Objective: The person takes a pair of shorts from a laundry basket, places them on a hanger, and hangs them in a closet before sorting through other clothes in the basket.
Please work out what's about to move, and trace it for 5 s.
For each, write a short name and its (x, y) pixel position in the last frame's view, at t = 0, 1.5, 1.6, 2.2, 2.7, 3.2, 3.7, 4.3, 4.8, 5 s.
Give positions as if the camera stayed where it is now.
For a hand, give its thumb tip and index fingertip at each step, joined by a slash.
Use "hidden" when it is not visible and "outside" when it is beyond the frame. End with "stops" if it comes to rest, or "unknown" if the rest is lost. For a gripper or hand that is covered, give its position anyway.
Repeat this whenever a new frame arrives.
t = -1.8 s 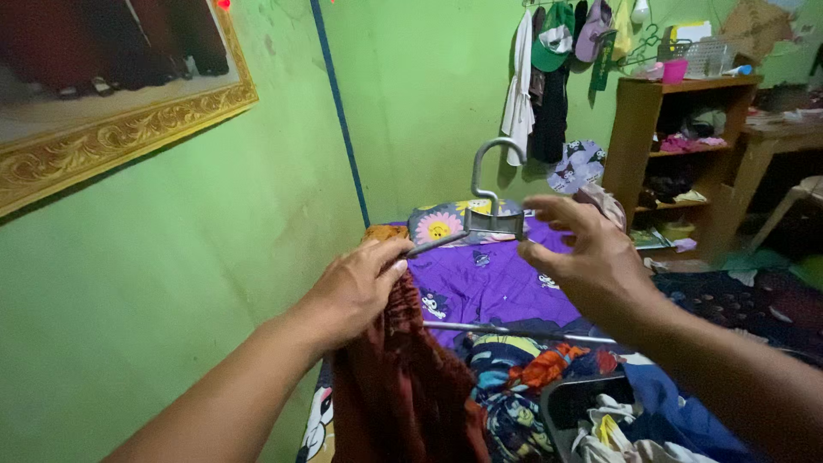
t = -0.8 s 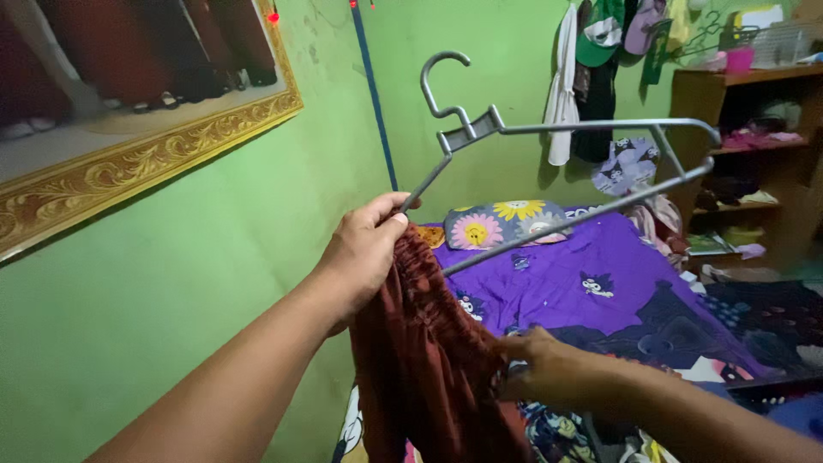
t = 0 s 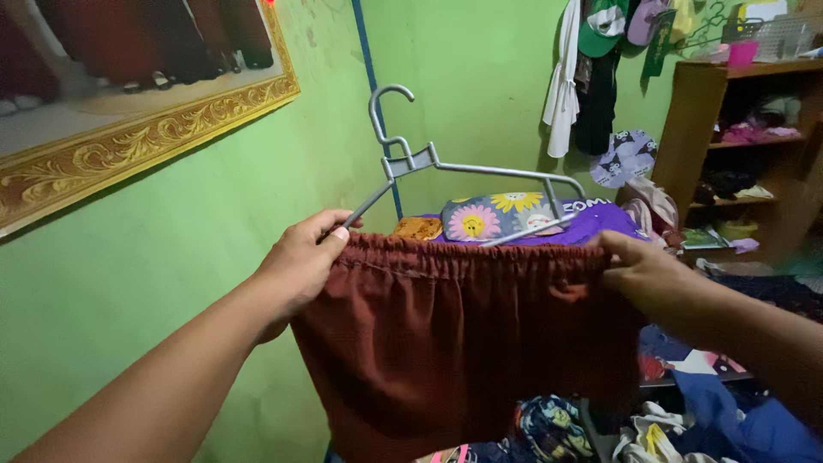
maroon shorts: (463, 341) (463, 378) (471, 386) (525, 379) (576, 388) (648, 396) (701, 421) (596, 442) outside outside
grey plastic hanger: (422, 193) (448, 241) (446, 251) (523, 240) (587, 241) (659, 242) (723, 271) (625, 316) (695, 340) (773, 343)
left hand: (344, 230)/(358, 227) (375, 258)/(387, 250) (391, 257)/(400, 247) (437, 270)/(440, 263) (477, 243)/(482, 239) (570, 265)/(560, 246) (605, 261)/(616, 266) (540, 291)/(541, 301) (592, 305)/(590, 301) (628, 312)/(617, 300)
right hand: (585, 277)/(577, 269) (542, 257)/(535, 261) (542, 264)/(534, 264) (634, 265)/(632, 271) (762, 311)/(737, 321) outside outside outside/(755, 457) outside outside

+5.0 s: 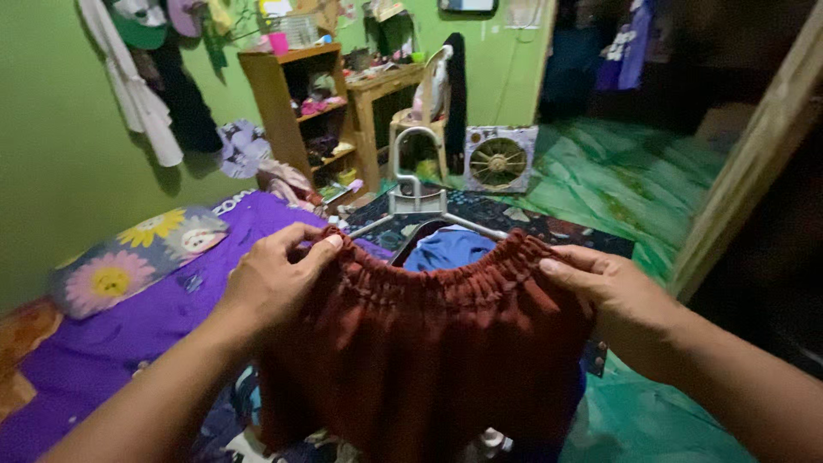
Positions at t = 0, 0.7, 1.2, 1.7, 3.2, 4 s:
maroon shorts: (424, 354) (528, 331) (628, 321) (713, 342) hidden hidden
grey plastic hanger: (418, 216) (542, 171) (644, 142) (786, 132) hidden hidden
left hand: (332, 244)/(322, 238) (423, 203)/(423, 208) (492, 154)/(476, 182) (584, 142)/(552, 176) unknown
right hand: (546, 261)/(521, 258) (728, 257)/(692, 232) outside outside unknown

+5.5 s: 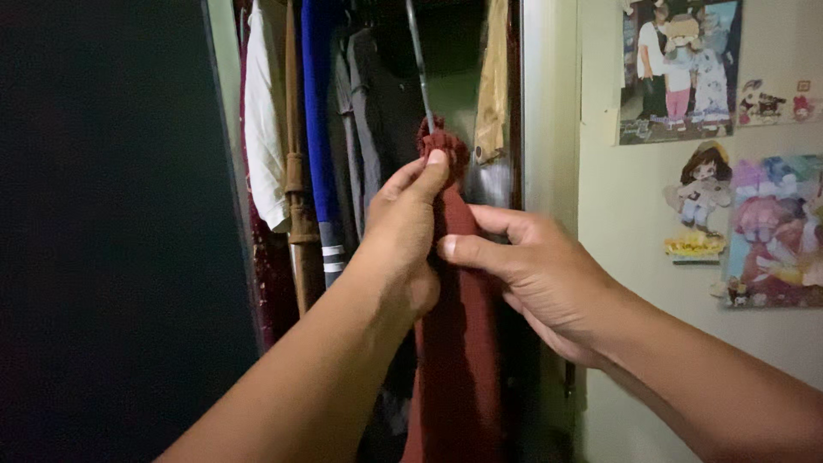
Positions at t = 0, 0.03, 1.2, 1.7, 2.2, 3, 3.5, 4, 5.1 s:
maroon shorts: (457, 309) (457, 307) (448, 234) (441, 187) (427, 154) (425, 144) (421, 158) (414, 193) (388, 197)
grey plastic hanger: (424, 90) (425, 89) (427, 49) (416, 36) (395, 0) (400, 2) (399, 17) hidden hidden
left hand: (437, 150)/(450, 154) (436, 149)/(449, 153) (433, 130)/(445, 108) (421, 106)/(433, 88) (398, 63)/(422, 53) (396, 60)/(411, 48) (396, 81)/(410, 69) (386, 140)/(401, 134) (382, 259)/(389, 253)
right hand: (452, 241)/(429, 219) (451, 239)/(428, 217) (451, 136)/(434, 129) (439, 102)/(425, 102) (410, 61)/(396, 64) (408, 38)/(399, 42) (406, 55)/(396, 68) (404, 119)/(403, 107) (382, 240)/(384, 255)

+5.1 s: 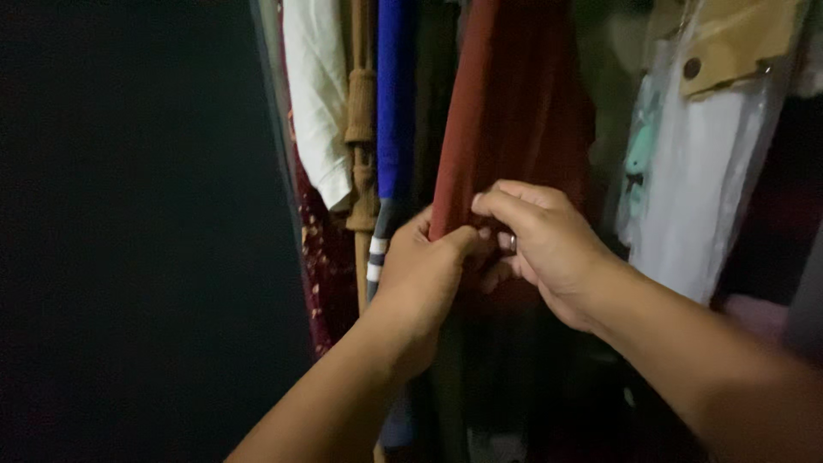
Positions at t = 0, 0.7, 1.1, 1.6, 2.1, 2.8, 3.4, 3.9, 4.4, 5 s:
maroon shorts: (514, 122) (514, 160) (514, 160) (514, 160) (514, 160) hidden hidden hidden hidden hidden
left hand: (480, 233)/(489, 221) (424, 249)/(441, 241) (395, 271)/(414, 269) (312, 314)/(309, 300) (81, 439)/(87, 433) unknown
right hand: (482, 199)/(484, 228) (450, 235)/(456, 266) (416, 267)/(400, 278) (328, 301)/(305, 310) (105, 426)/(88, 448) unknown

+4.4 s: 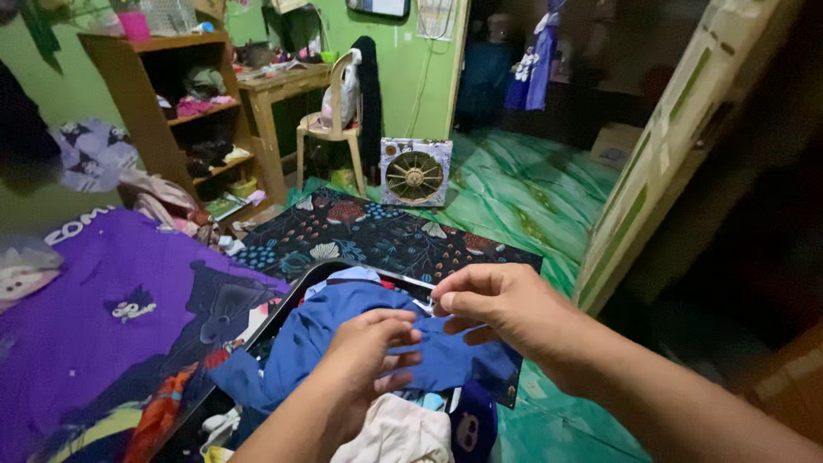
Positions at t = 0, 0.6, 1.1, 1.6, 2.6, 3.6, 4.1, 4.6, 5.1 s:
white shirt with yellow trim: (396, 433) (396, 433) outside outside outside outside outside outside hidden
left hand: (406, 330)/(414, 321) (340, 369)/(340, 371) (330, 417)/(324, 431) outside (394, 350)/(407, 319) (325, 277)/(383, 297) (277, 220)/(322, 227) (369, 343)/(353, 327) (354, 333)/(382, 300)
right hand: (440, 296)/(438, 305) (406, 320)/(397, 329) (399, 345)/(391, 353) (401, 389)/(396, 399) (427, 365)/(420, 366) (398, 322)/(384, 304) (461, 303)/(448, 300) (432, 264)/(414, 269) (409, 273)/(373, 251)

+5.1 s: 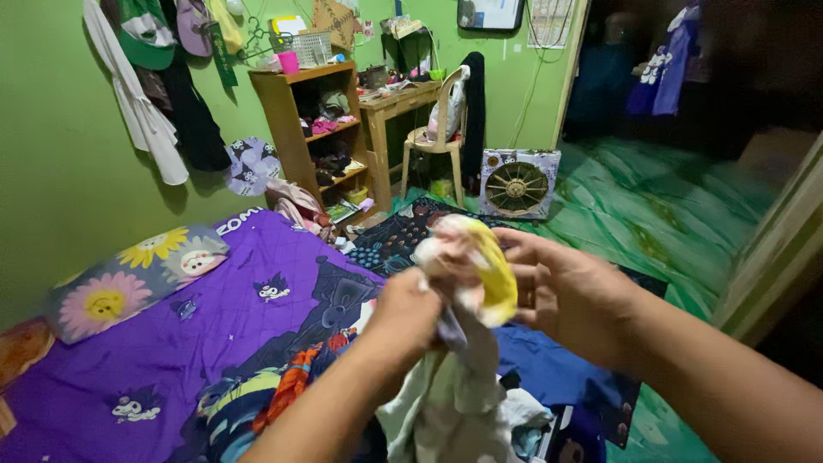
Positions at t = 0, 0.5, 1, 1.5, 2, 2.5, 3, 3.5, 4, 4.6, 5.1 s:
white shirt with yellow trim: (457, 347) (454, 329) (457, 345) (470, 336) (462, 353) (452, 334) (471, 360) (459, 363) (455, 358) (438, 356) (451, 353)
left hand: (449, 304)/(475, 283) (366, 227)/(401, 231) (449, 325)/(464, 301) (374, 219)/(416, 220) (472, 306)/(475, 300) (387, 243)/(426, 235) (479, 356)/(483, 307) (438, 301)/(458, 297) (409, 302)/(435, 311) (508, 328)/(521, 348) (468, 327)/(473, 331)
right hand: (501, 253)/(471, 237) (491, 296)/(476, 308) (494, 227)/(452, 240) (489, 334)/(472, 331) (497, 246)/(463, 263) (509, 347)/(493, 350) (506, 261)/(494, 270) (499, 295)/(477, 281) (510, 294)/(502, 288) (478, 369)/(469, 366) (457, 352)/(448, 351)

